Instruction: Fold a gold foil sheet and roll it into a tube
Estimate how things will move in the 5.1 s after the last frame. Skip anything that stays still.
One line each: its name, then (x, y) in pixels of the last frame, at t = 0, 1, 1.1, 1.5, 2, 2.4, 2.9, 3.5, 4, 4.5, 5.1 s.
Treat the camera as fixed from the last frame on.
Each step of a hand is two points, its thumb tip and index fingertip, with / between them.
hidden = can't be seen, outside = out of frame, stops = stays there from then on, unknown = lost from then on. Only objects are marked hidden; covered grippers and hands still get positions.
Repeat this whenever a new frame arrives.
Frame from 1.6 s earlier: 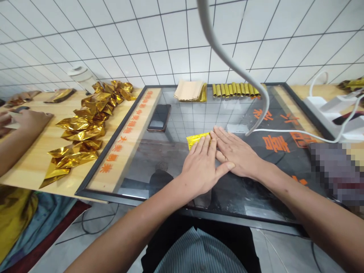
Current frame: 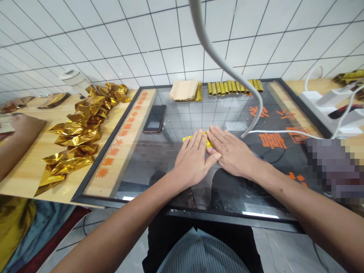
folded gold foil sheet: (202, 141) (204, 140) (203, 140) (207, 140) (212, 144) (217, 146) (211, 127) (207, 129) stops
left hand: (220, 153)/(206, 135) (204, 155)/(195, 138) (203, 155)/(195, 138) (207, 155)/(198, 140) (209, 161)/(219, 155) (211, 148)/(216, 138) (207, 140)/(204, 127) (207, 144)/(207, 129) (209, 150)/(205, 134) (211, 152)/(209, 135) (210, 153)/(211, 137)
right hand: (209, 150)/(207, 134) (210, 145)/(209, 125) (204, 151)/(202, 132) (223, 133)/(224, 121) (222, 131)/(217, 118) (227, 126)/(221, 112) (203, 144)/(202, 126) (203, 145)/(205, 129) (215, 140)/(215, 125) (224, 146)/(211, 135) (229, 143)/(220, 134)

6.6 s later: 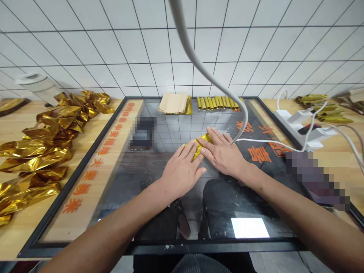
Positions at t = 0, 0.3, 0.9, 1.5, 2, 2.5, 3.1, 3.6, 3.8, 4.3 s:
left hand: (205, 169)/(202, 153) (205, 169)/(204, 151) (205, 169)/(204, 153) (205, 170)/(203, 153) (205, 169)/(203, 153) (205, 169)/(203, 153) (205, 169)/(203, 153) (201, 173)/(196, 152) (194, 176)/(191, 157) (203, 169)/(205, 152)
right hand: (201, 150)/(199, 138) (205, 147)/(202, 136) (213, 141)/(211, 131) (213, 145)/(212, 133) (204, 154)/(201, 140) (203, 150)/(199, 138) (202, 152)/(201, 135) (202, 154)/(200, 138) (205, 153)/(200, 139) (206, 154)/(198, 139)

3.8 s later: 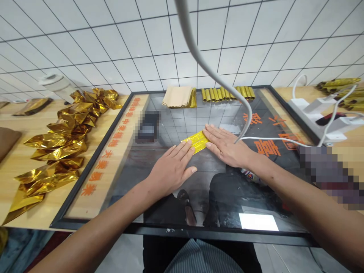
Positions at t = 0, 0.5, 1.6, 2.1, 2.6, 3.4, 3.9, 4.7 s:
left hand: (196, 168)/(194, 150) (205, 161)/(207, 145) (195, 169)/(199, 154) (189, 173)/(193, 158) (200, 159)/(199, 141) (207, 162)/(195, 140) (197, 162)/(188, 141) (204, 164)/(197, 145)

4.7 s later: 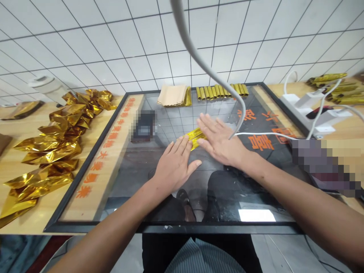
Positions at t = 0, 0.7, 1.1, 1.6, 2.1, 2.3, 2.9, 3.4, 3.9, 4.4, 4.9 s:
folded gold foil sheet: (196, 139) (196, 138) (197, 138) (202, 143) (206, 146) (200, 144) (195, 147) (196, 153) (196, 140) (199, 140) (197, 138)
left hand: (200, 161)/(193, 142) (199, 161)/(192, 143) (200, 159)/(194, 145) (190, 148)/(195, 142) (195, 148)/(192, 136) (194, 143)/(186, 133) (194, 142)/(189, 144) (186, 136)/(178, 146) (178, 138)/(171, 149) (202, 157)/(205, 146) (201, 161)/(200, 141)
right hand: (198, 142)/(196, 123) (203, 137)/(201, 124) (211, 128)/(210, 116) (213, 132)/(212, 121) (205, 143)/(204, 123) (200, 142)/(201, 122) (193, 159)/(189, 145) (195, 165)/(184, 148) (204, 142)/(202, 123) (210, 138)/(206, 121) (188, 161)/(187, 139)

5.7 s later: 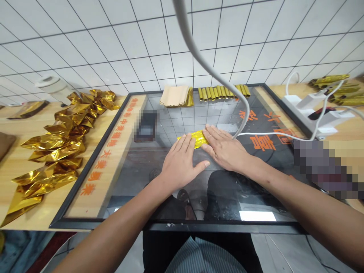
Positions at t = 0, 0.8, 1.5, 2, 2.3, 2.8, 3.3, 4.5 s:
left hand: (208, 162)/(196, 139) (207, 162)/(195, 140) (205, 161)/(196, 139) (207, 161)/(195, 139) (208, 162)/(194, 139) (218, 165)/(205, 132) (211, 165)/(194, 137) (201, 166)/(193, 140)
right hand: (203, 146)/(204, 131) (199, 146)/(200, 132) (193, 146)/(196, 129) (196, 146)/(198, 132) (203, 143)/(205, 130) (204, 143)/(205, 130) (204, 144)/(205, 130) (190, 149)/(191, 130)

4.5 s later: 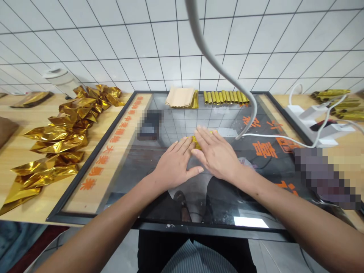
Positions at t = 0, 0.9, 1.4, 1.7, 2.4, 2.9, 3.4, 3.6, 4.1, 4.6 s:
folded gold foil sheet: (196, 141) (201, 136) (199, 137) (199, 137) (197, 137) (196, 137) (197, 137) (197, 137) (204, 132) (197, 135)
left hand: (203, 169)/(196, 143) (204, 162)/(192, 140) (202, 161)/(195, 141) (203, 162)/(196, 143) (203, 161)/(195, 138) (205, 162)/(197, 140) (208, 160)/(198, 139) (207, 159)/(198, 138) (204, 157)/(199, 138) (207, 158)/(199, 138)
right hand: (193, 151)/(195, 132) (210, 141)/(211, 123) (200, 155)/(202, 139) (210, 144)/(216, 129) (198, 145)/(199, 131) (201, 143)/(202, 130) (200, 143)/(202, 130) (201, 143)/(201, 130) (187, 145)/(189, 129) (197, 139)/(197, 128)

